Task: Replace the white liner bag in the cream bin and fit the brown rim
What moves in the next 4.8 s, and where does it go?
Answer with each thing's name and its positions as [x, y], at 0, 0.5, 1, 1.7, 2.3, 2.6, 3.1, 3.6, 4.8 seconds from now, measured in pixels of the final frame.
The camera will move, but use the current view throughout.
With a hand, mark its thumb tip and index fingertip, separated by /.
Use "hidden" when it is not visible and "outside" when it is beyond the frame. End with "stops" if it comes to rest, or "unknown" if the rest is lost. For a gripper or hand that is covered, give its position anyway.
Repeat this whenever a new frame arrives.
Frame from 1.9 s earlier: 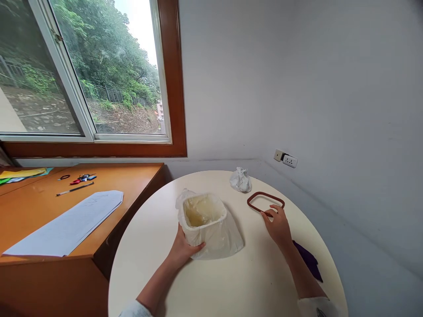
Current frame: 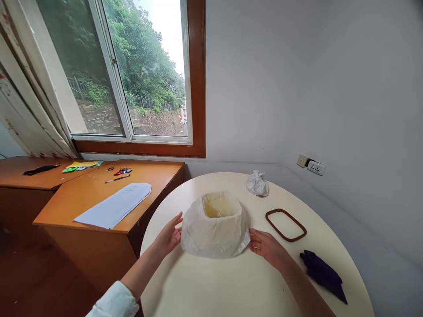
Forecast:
cream plastic bin: [220, 223] [220, 223] [220, 223] [220, 223] [220, 223] [220, 223] [223, 220] [223, 204] [222, 199]
empty white liner bag: [215, 226] [213, 222] [220, 198] [217, 192] [201, 165] [177, 150] [181, 210] [181, 217] [181, 217]
left hand: [185, 214]/[187, 216] [187, 200]/[191, 207] [184, 184]/[187, 175] [215, 187]/[218, 167] [181, 133]/[180, 134] [154, 148]/[149, 145] [175, 213]/[174, 209] [180, 233]/[181, 235] [233, 218]/[234, 220]
right hand: [253, 229]/[249, 233] [250, 226]/[250, 228] [266, 196]/[261, 192] [254, 168]/[251, 168] [242, 193]/[239, 196] [235, 226]/[232, 219] [239, 219]/[239, 218] [232, 204]/[230, 202] [270, 199]/[266, 190]

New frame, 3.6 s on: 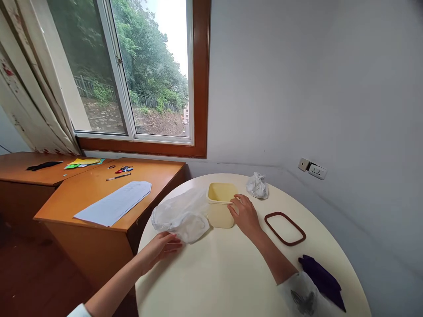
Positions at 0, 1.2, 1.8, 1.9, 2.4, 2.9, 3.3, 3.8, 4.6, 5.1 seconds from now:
white bag with trash: [257, 186] [257, 186] [252, 179] [251, 179] [250, 177] [250, 178] [250, 178] [251, 175] [248, 173] [249, 199]
left hand: [178, 233]/[180, 234] [231, 220]/[233, 222] [226, 222]/[228, 217] [225, 222]/[227, 216] stops
right hand: [231, 206]/[229, 203] [269, 201]/[266, 193] [259, 188]/[262, 179] [255, 186]/[260, 178] [251, 187]/[254, 181] [252, 186]/[255, 183] [258, 184]/[259, 179] [260, 178]/[262, 170] [274, 179]/[272, 169] [278, 212]/[272, 203]

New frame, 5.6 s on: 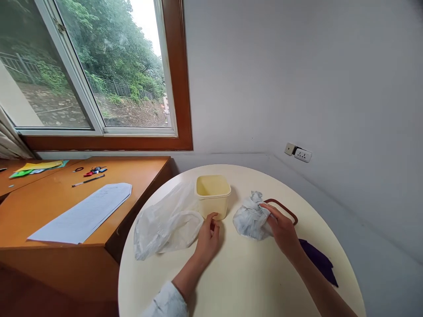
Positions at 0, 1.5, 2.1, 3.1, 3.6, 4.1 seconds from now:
white bag with trash: [253, 218] [233, 234] stops
left hand: [217, 224]/[219, 215] [226, 228]/[229, 228] [229, 227]/[228, 228] [224, 224]/[223, 225] [223, 224]/[223, 224] [218, 221]/[218, 223]
right hand: [266, 214]/[259, 205] [245, 232]/[240, 229] [236, 236]/[236, 228] [244, 229]/[239, 221] [245, 237]/[242, 235] [263, 221]/[262, 224]

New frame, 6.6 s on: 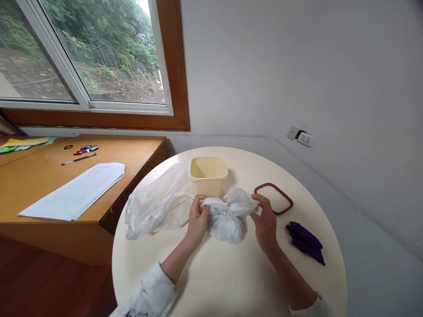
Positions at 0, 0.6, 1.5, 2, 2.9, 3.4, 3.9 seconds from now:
white bag with trash: [228, 217] [229, 221] [226, 220] [230, 223] [254, 216] [224, 139] [207, 157]
left hand: [210, 204]/[207, 202] [210, 203]/[210, 202] [210, 207]/[210, 199] [227, 227]/[232, 210] [209, 230]/[206, 207] [204, 209]/[198, 192] [201, 208]/[197, 191]
right hand: [252, 210]/[252, 199] [247, 216]/[245, 212] [261, 202]/[263, 194] [242, 218]/[237, 212] [266, 194]/[262, 191] [238, 117]/[236, 116] [207, 146]/[204, 141]

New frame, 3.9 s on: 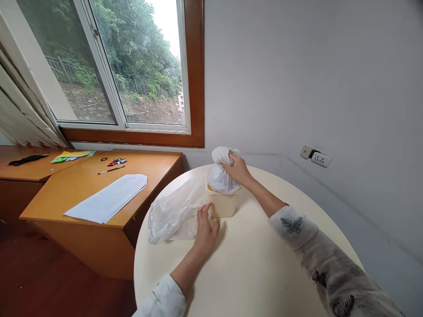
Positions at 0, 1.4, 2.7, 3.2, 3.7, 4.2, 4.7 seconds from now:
white bag with trash: [223, 173] [230, 186] [236, 191] [243, 181] [241, 179] [231, 187] [235, 189]
left hand: [217, 220]/[214, 203] [223, 202]/[220, 204] [230, 178]/[227, 181] [226, 180]/[223, 183] [233, 163]/[230, 169] [219, 179]/[219, 181] [189, 193]/[193, 188]
right hand: [224, 163]/[222, 159] [246, 177]/[237, 175] [247, 175]/[246, 174] [266, 161]/[264, 156] [232, 213]/[223, 204] [233, 185]/[232, 177] [283, 184]/[280, 179]

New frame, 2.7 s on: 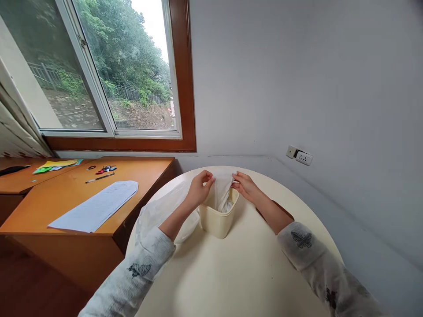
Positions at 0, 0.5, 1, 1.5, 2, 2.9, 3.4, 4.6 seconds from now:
white bag with trash: [222, 190] [228, 180] [221, 177] [214, 185] [219, 187] [223, 219] [223, 210] [219, 209]
left hand: [215, 179]/[213, 181] [212, 180]/[210, 183] [212, 163]/[212, 169] [202, 178]/[203, 180] [176, 193]/[180, 189] [199, 228]/[203, 207] [198, 189]/[198, 192] [196, 202]/[198, 192]
right hand: [232, 175]/[231, 174] [247, 161]/[246, 157] [214, 209]/[206, 201] [216, 184]/[216, 177] [261, 181]/[259, 176] [240, 210]/[239, 202] [245, 184]/[245, 186] [237, 190]/[236, 190]

